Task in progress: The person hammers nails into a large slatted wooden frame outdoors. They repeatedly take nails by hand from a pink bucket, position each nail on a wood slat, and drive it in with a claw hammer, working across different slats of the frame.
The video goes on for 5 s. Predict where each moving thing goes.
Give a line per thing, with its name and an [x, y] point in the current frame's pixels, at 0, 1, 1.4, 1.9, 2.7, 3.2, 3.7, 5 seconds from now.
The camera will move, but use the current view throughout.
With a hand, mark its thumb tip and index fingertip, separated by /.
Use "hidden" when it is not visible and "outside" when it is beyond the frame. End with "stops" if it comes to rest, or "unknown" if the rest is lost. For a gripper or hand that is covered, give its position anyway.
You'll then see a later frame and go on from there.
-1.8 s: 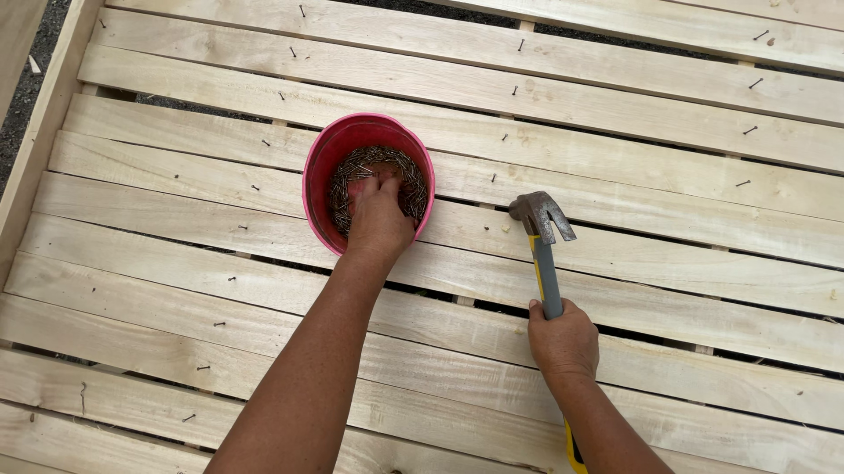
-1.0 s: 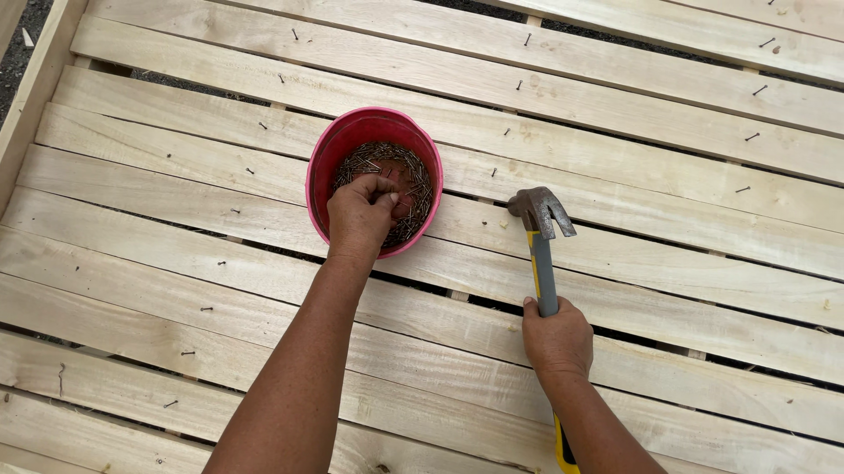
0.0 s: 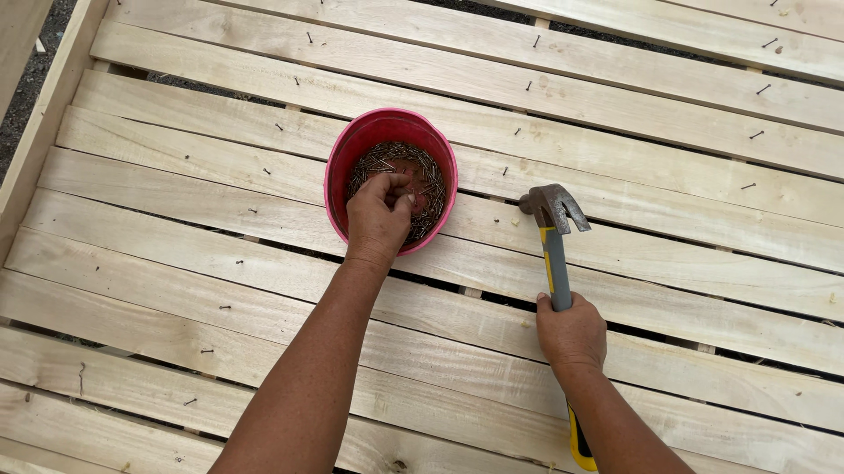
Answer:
claw hammer with gray and yellow handle: [555, 263] [552, 305] [550, 307] [542, 315] [530, 327] [535, 327] [533, 324] [548, 308]
small metal nail: [407, 192] [483, 261] stops
left hand: [408, 196]/[408, 183] [484, 263]/[483, 257] [485, 265]/[485, 263] [482, 267]/[482, 264] [479, 268]/[482, 264] [457, 265]/[458, 264] [456, 263]/[457, 263] [420, 211]/[418, 187]
right hand: [540, 294]/[549, 311] [530, 341]/[540, 368] [527, 343]/[534, 367] [520, 352]/[532, 376] [521, 365]/[533, 379] [518, 356]/[526, 379] [519, 359]/[531, 387] [534, 341]/[541, 357]

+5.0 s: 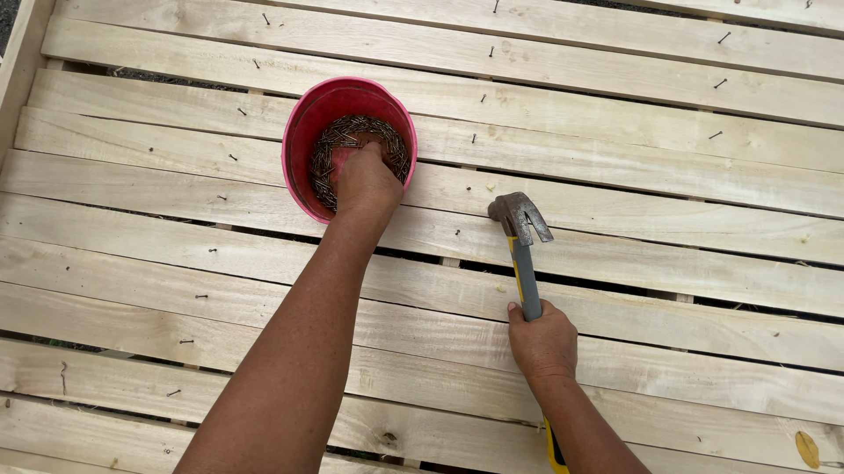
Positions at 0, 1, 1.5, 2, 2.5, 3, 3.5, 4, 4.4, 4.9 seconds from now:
pink bucket of nails: [350, 151] [350, 151] [350, 151] [352, 213] [335, 223] [338, 180] stops
left hand: [386, 180]/[383, 157] [385, 221]/[370, 187] [391, 210]/[400, 168] [405, 235]/[373, 175] [394, 236]/[355, 185] [362, 223]/[348, 187] [362, 219]/[360, 215] [360, 196]/[364, 193] [386, 204]/[398, 200] [409, 224]/[416, 217]

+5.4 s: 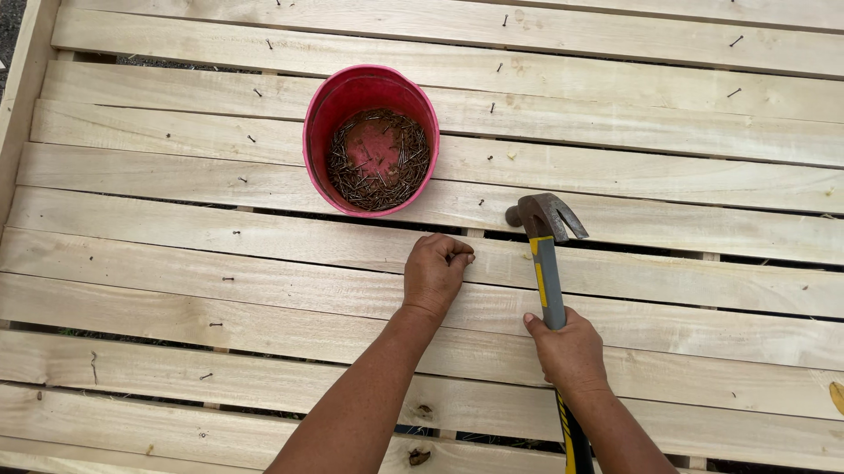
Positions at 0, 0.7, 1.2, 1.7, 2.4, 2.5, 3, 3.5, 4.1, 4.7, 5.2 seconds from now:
claw hammer with gray and yellow handle: [547, 274] [543, 303] [524, 319] [538, 331] [522, 320] [525, 317] [536, 281] stops
left hand: [474, 255]/[470, 254] [477, 259]/[475, 259] [475, 261]/[471, 262] [441, 255]/[445, 258] [441, 255]/[447, 256] [438, 257]/[444, 257] [391, 188]/[392, 163] [397, 196]/[410, 179] [394, 195]/[395, 193] [394, 215]/[409, 211] [394, 182]/[398, 177]
right hand: [525, 315]/[536, 334] [523, 344]/[533, 366] [515, 363]/[530, 370] [519, 358]/[536, 381] [511, 355]/[523, 376] [511, 350]/[523, 370] [521, 317]/[531, 334] [525, 317]/[534, 331] stops

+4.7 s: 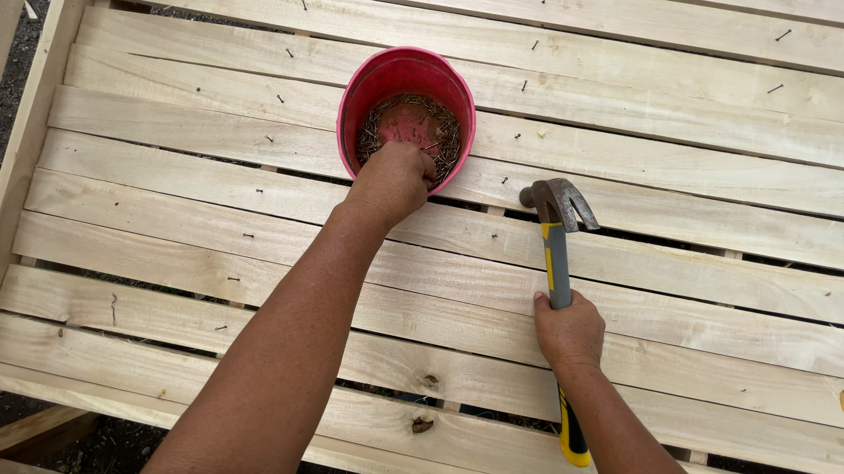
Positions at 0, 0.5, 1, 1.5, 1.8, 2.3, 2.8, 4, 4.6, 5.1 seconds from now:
claw hammer with gray and yellow handle: [557, 259] [556, 259] [558, 260] [558, 269] [554, 309] [545, 339] [533, 359] [528, 348] [546, 297] [547, 297]
small metal nail: hidden [428, 148] [474, 260] [483, 272] [483, 278] [485, 283] hidden hidden [483, 284] [483, 284]
left hand: [419, 181]/[434, 180] [423, 147]/[427, 142] [475, 261]/[476, 252] [485, 276]/[484, 277] [487, 279]/[484, 279] [487, 287]/[484, 286] [481, 287]/[481, 288] [448, 279]/[452, 282] [413, 174]/[418, 145] [427, 161]/[442, 143]
right hand: [538, 296]/[547, 311] [538, 295]/[549, 308] [535, 297]/[547, 313] [532, 308]/[542, 326] [533, 350]/[543, 361] [527, 383]/[535, 395] [522, 399]/[535, 401] [511, 386]/[524, 411] [527, 329]/[535, 340] [531, 328]/[535, 341]

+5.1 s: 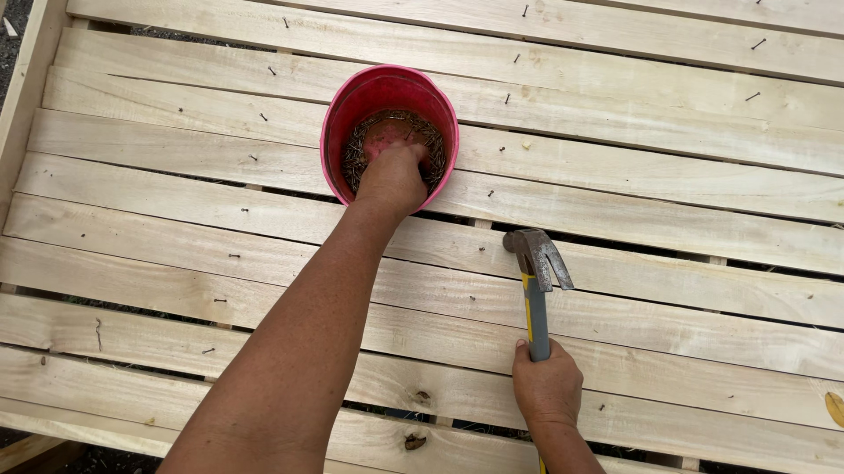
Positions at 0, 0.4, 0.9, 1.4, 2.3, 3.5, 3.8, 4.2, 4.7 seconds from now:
claw hammer with gray and yellow handle: [535, 309] [537, 310] [538, 310] [539, 309] [534, 401] [519, 406] [525, 427] [535, 367] [552, 299]
small metal nail: hidden [422, 156] [420, 160] [454, 291] [462, 344] stops
left hand: [411, 178]/[427, 159] [420, 155]/[423, 150] [415, 156]/[423, 148] [455, 290]/[455, 287] [462, 349]/[462, 347] [436, 345]/[437, 345] [436, 344]/[437, 347] [418, 302]/[419, 298] [382, 202]/[390, 176]
right hand: [521, 342]/[526, 354] [521, 341]/[528, 353] [521, 342]/[530, 352] [523, 342]/[530, 354] [515, 448]/[527, 464] [508, 449]/[521, 456] [505, 460]/outside [514, 404]/[528, 425] [527, 324]/[540, 338]

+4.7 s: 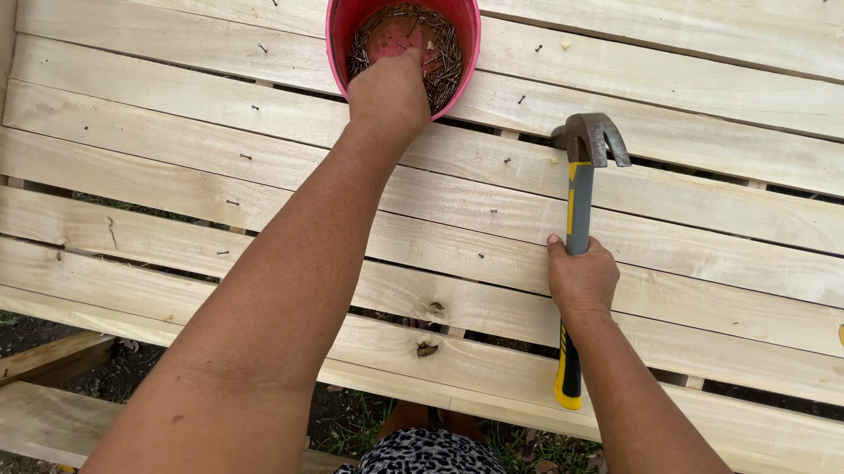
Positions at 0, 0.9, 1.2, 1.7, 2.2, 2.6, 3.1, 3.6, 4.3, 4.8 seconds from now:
claw hammer with gray and yellow handle: [579, 211] [581, 209] [581, 209] [581, 209] [584, 209] [578, 260] [570, 296] [566, 309] [545, 346] [535, 367]
small metal nail: hidden [450, 62] [423, 53] [412, 61] [402, 69] [456, 175] [471, 294] [480, 309] [473, 310] hidden
left hand: [404, 95]/[414, 67] [438, 68]/[444, 65] [409, 65]/[421, 56] [414, 91]/[417, 87] [393, 71]/[398, 71] [453, 171]/[456, 171] [473, 289]/[470, 290] [479, 311]/[472, 305] [474, 313]/[468, 311] [471, 312]/[468, 311]
right hand: [550, 236]/[561, 253] [554, 237]/[562, 253] [554, 240]/[560, 257] [552, 241]/[563, 256] [549, 243]/[559, 262] [549, 296]/[558, 313] [544, 330]/[552, 347] [539, 345]/[551, 366] [528, 382]/[541, 388] [523, 400]/[536, 400]

